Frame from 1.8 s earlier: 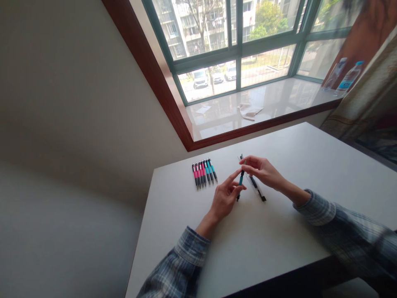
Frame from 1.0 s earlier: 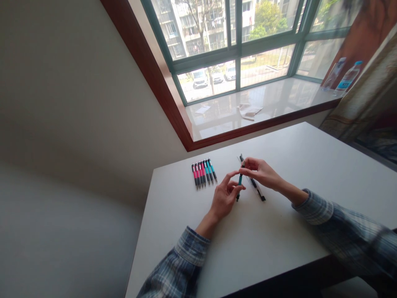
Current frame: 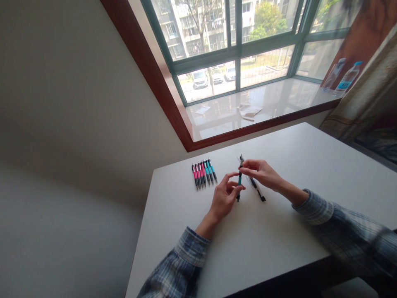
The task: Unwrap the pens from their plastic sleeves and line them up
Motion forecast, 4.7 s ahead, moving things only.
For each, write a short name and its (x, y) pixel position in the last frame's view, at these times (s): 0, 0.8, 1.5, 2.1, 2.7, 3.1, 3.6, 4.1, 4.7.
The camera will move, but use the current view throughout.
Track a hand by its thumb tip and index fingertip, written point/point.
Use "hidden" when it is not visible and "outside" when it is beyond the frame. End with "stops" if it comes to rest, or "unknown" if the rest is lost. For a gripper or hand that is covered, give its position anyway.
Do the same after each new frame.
left hand: (243, 186)/(240, 175) (245, 187)/(243, 180) (244, 185)/(242, 179) (244, 185)/(242, 178) (241, 182)/(240, 176) (241, 182)/(240, 177) (241, 182)/(241, 177) (242, 183)/(241, 178) (249, 193)/(249, 183)

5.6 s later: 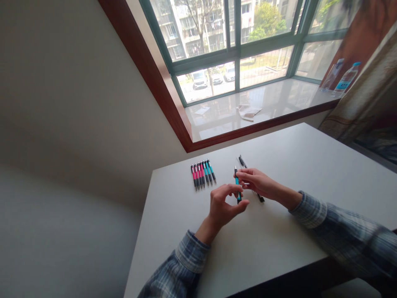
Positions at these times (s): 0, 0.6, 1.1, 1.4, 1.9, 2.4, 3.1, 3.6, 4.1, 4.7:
teal pen with black grip: (238, 184) (224, 183) (226, 180) (229, 170) (219, 163) (215, 166) stops
left hand: (250, 200)/(243, 195) (205, 175)/(221, 188) (213, 171)/(221, 173) (222, 175)/(224, 180) (233, 183)/(232, 192) (235, 183)/(235, 192) (236, 184)/(236, 193) (237, 185)/(237, 193) (237, 185)/(236, 194) (240, 185)/(241, 182)
right hand: (237, 176)/(238, 182) (237, 175)/(236, 178) (234, 188)/(231, 185) (237, 179)/(235, 175) (226, 169)/(223, 170) (219, 174)/(217, 174) (217, 173)/(216, 174) (219, 173)/(216, 175) (219, 173)/(217, 176) (241, 153)/(239, 152)

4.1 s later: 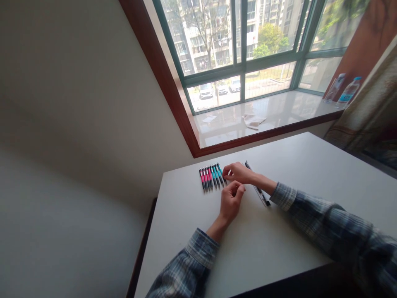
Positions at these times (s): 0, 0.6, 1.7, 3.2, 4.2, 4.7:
black pen grip section: (247, 165) (247, 165) (244, 162) (245, 176) stops
left hand: (244, 186)/(243, 194) (247, 186)/(248, 184) (246, 164)/(244, 159) (249, 176)/(248, 173) (252, 176)/(250, 172) (252, 176)/(250, 173)
right hand: (227, 175)/(225, 178) (247, 157)/(245, 156) (245, 157)/(244, 159) (256, 165)/(254, 164) (255, 174)/(254, 175) (255, 174)/(254, 176)

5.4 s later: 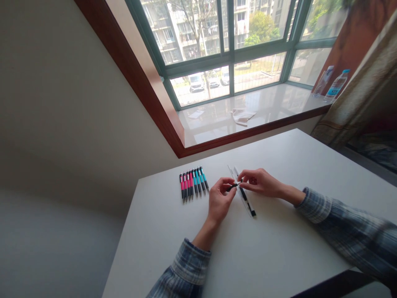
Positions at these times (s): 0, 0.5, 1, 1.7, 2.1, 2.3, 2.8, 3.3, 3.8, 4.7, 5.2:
black pen grip section: (233, 187) (233, 187) (227, 181) (213, 204) (214, 198) (215, 198) (216, 196) (217, 196) (218, 198) hidden hidden
thin pen ink refill: (231, 172) (231, 172) (231, 172) (232, 174) (232, 174) (230, 175) (224, 176) stops
left hand: (238, 187)/(236, 183) (238, 187)/(237, 183) (231, 182)/(227, 176) (214, 197)/(218, 194) (216, 196)/(220, 194) (217, 197)/(222, 194) (218, 197)/(222, 194) (219, 197)/(224, 194) (220, 198)/(224, 196) (219, 200)/(220, 200) (219, 198)/(222, 198)
right hand: (240, 186)/(241, 186) (240, 185)/(247, 190) (240, 182)/(244, 187) (231, 171)/(229, 169) (231, 170)/(231, 167) (229, 172)/(230, 169) (227, 175)/(225, 174) (226, 174)/(222, 174) (227, 174)/(223, 174) (227, 177)/(224, 175) (229, 177)/(223, 176)

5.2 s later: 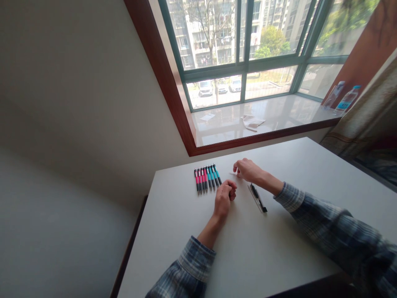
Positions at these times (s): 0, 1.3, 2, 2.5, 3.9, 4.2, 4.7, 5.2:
black pen grip section: hidden (224, 191) (232, 189) (232, 191) (233, 188) (232, 187) (230, 191) (229, 192)
white pen barrel with black clicker: (251, 179) (251, 179) (251, 179) (251, 179) (251, 179) (252, 176) (244, 201) hidden
thin pen ink refill: (236, 175) (233, 184) (232, 173) (233, 174) (231, 175) (230, 175) (226, 184) (224, 186)
left hand: (233, 189)/(235, 190) (234, 181)/(235, 187) (236, 183)/(240, 186) (236, 184)/(240, 186) (237, 183)/(240, 185) (237, 183)/(240, 187) (240, 185)/(244, 185) (236, 186)/(239, 185)
right hand: (240, 174)/(234, 173) (228, 178)/(226, 174) (234, 164)/(228, 155) (233, 168)/(225, 160) (247, 169)/(248, 170) (248, 175)/(249, 175) (243, 173)/(243, 175) outside

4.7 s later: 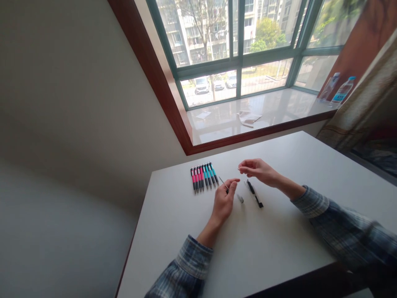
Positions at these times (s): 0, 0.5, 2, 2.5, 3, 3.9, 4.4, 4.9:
black pen grip section: (226, 189) (225, 190) (234, 194) (233, 193) (231, 195) (221, 190) (222, 189) (224, 191)
white pen barrel with black clicker: (240, 198) hidden hidden hidden outside (235, 168) (236, 176) (235, 180)
thin pen ink refill: (222, 181) (220, 184) (230, 186) (230, 186) (227, 187) (215, 185) (217, 185) (220, 185)
left hand: (236, 182)/(240, 182) (232, 183)/(236, 182) (242, 195)/(246, 192) (242, 196)/(246, 195) (241, 195)/(244, 193) (229, 180)/(224, 173) (233, 181)/(231, 176) (236, 183)/(235, 180)
right hand: (239, 169)/(239, 172) outside (250, 292)/outside unknown

